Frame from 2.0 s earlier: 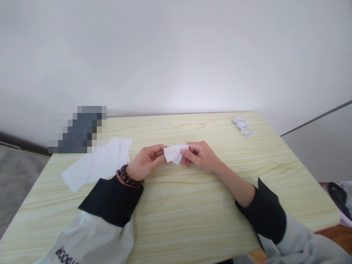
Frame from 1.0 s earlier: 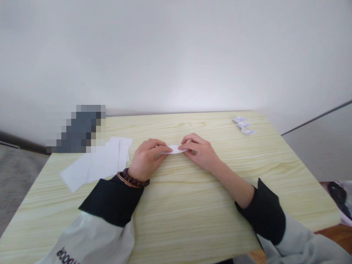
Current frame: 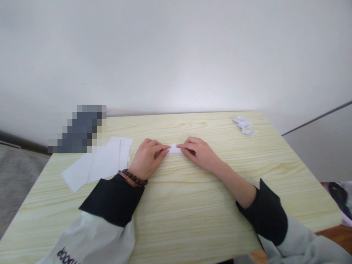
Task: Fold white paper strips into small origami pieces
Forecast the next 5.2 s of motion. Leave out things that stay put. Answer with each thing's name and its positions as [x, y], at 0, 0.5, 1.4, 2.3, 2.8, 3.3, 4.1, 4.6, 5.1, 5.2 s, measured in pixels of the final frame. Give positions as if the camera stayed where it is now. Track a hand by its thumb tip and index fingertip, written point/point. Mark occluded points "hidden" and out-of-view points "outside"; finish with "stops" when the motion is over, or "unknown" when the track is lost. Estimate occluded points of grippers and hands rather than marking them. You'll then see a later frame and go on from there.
right hand: [182, 150]/[176, 149] [182, 149]/[176, 149] [182, 152]/[173, 157] [188, 151]/[181, 154] [181, 151]/[178, 150] [181, 148]/[179, 149] [184, 146]/[181, 147] [188, 142]/[183, 143] [179, 152]/[177, 153] [180, 152]/[178, 153]

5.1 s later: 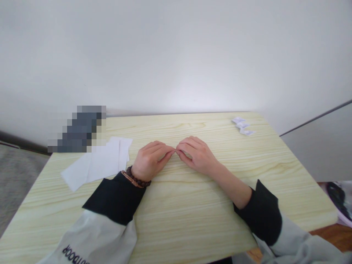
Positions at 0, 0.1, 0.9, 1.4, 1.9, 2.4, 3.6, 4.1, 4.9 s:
small folded white paper: [175, 150] [176, 151] [175, 146] [175, 151] [176, 151] [177, 149] [177, 144] [171, 144] [174, 145]
left hand: [173, 152]/[174, 153] [172, 151]/[174, 152] [169, 148]/[169, 146] [173, 154]/[175, 153] [172, 153]/[174, 152] [173, 155]/[181, 150] [169, 142]/[175, 144] [171, 147]/[167, 143] [170, 148]/[169, 148]
right hand: [178, 152]/[176, 153] [179, 152]/[177, 153] [184, 149]/[180, 146] [178, 153]/[179, 154] [180, 147]/[181, 152] [182, 143]/[184, 149] [184, 147]/[178, 144] [181, 152]/[178, 145] [181, 149]/[179, 146]

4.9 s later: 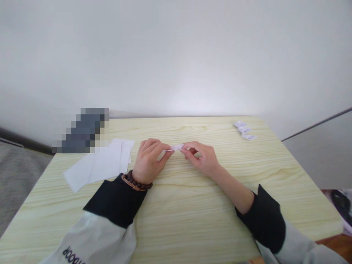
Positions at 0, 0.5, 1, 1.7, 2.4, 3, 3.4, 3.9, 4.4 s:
small folded white paper: [176, 147] [175, 151] [178, 148] [178, 148] [176, 150] [174, 159] [171, 162] stops
left hand: [172, 151]/[171, 151] [174, 153]/[175, 152] [174, 153]/[177, 150] [174, 153]/[177, 150] [176, 154]/[175, 152] [180, 154]/[180, 161] [179, 153]/[178, 162] [178, 158]/[179, 160] [179, 159]/[179, 164]
right hand: [183, 152]/[181, 149] [183, 152]/[179, 147] [182, 151]/[179, 151] [184, 151]/[181, 151] [183, 149]/[182, 145] [184, 155]/[180, 153] [184, 158]/[178, 157] [182, 159]/[182, 161] [183, 161]/[182, 166]

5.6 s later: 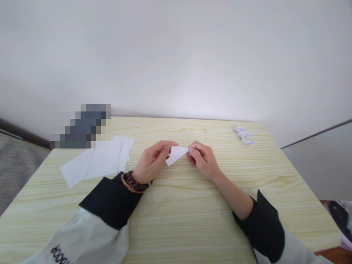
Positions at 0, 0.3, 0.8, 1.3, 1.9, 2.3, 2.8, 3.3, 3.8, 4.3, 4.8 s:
left hand: [171, 148]/[177, 146] [174, 155]/[181, 153] [178, 152]/[177, 152] [178, 155]/[173, 149] [177, 156]/[174, 152] [177, 154]/[175, 153] [177, 155]/[177, 153] [176, 153]/[175, 152] [176, 154]/[177, 154] [174, 152]/[172, 151] [178, 154]/[176, 152]
right hand: [190, 150]/[191, 159] [188, 149]/[189, 158] [187, 146]/[186, 152] [187, 149]/[186, 144] [184, 153]/[184, 149] [183, 154]/[183, 153] [184, 154]/[183, 151] [183, 154]/[179, 151] [181, 154]/[178, 153] [185, 148]/[185, 149] [183, 153]/[183, 149]

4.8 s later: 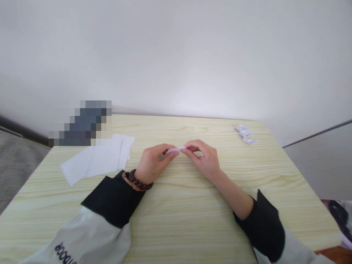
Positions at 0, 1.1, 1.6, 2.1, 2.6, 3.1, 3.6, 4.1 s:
small folded white paper: [175, 150] [171, 158] [171, 157] [172, 157] [174, 154] [178, 142] [178, 143] [177, 148]
left hand: [178, 152]/[177, 151] [179, 152]/[178, 158] [180, 157]/[179, 160] [180, 157]/[179, 160] [180, 152]/[176, 152] [176, 149]/[172, 139] [176, 144]/[176, 148] [178, 150]/[179, 153]
right hand: [184, 151]/[184, 148] [184, 157]/[181, 156] [183, 159]/[183, 164] [184, 160]/[183, 164] [186, 155]/[183, 159] [190, 146]/[188, 153] [188, 147]/[188, 153] [184, 153]/[186, 160]

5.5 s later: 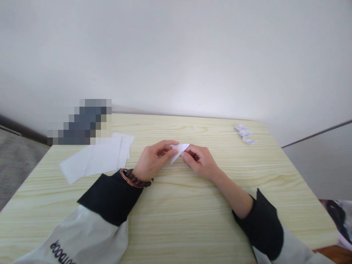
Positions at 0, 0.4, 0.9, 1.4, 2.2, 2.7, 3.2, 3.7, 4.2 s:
small folded white paper: [180, 150] [180, 149] [181, 149] [180, 149] [181, 151] [182, 154] [182, 158] [181, 158] [183, 151]
left hand: [178, 151]/[178, 144] [181, 157]/[181, 145] [182, 158]/[180, 146] [181, 157]/[179, 146] [175, 155]/[180, 147] [175, 155]/[179, 151] [177, 159]/[182, 152] [178, 160]/[180, 155] [176, 153]/[178, 145]
right hand: [182, 155]/[185, 161] [182, 155]/[182, 159] [182, 156]/[181, 160] [183, 156]/[182, 159] [184, 149]/[182, 152] [183, 157]/[186, 160] [182, 160]/[185, 163] [179, 158]/[185, 163] [187, 150]/[186, 148]

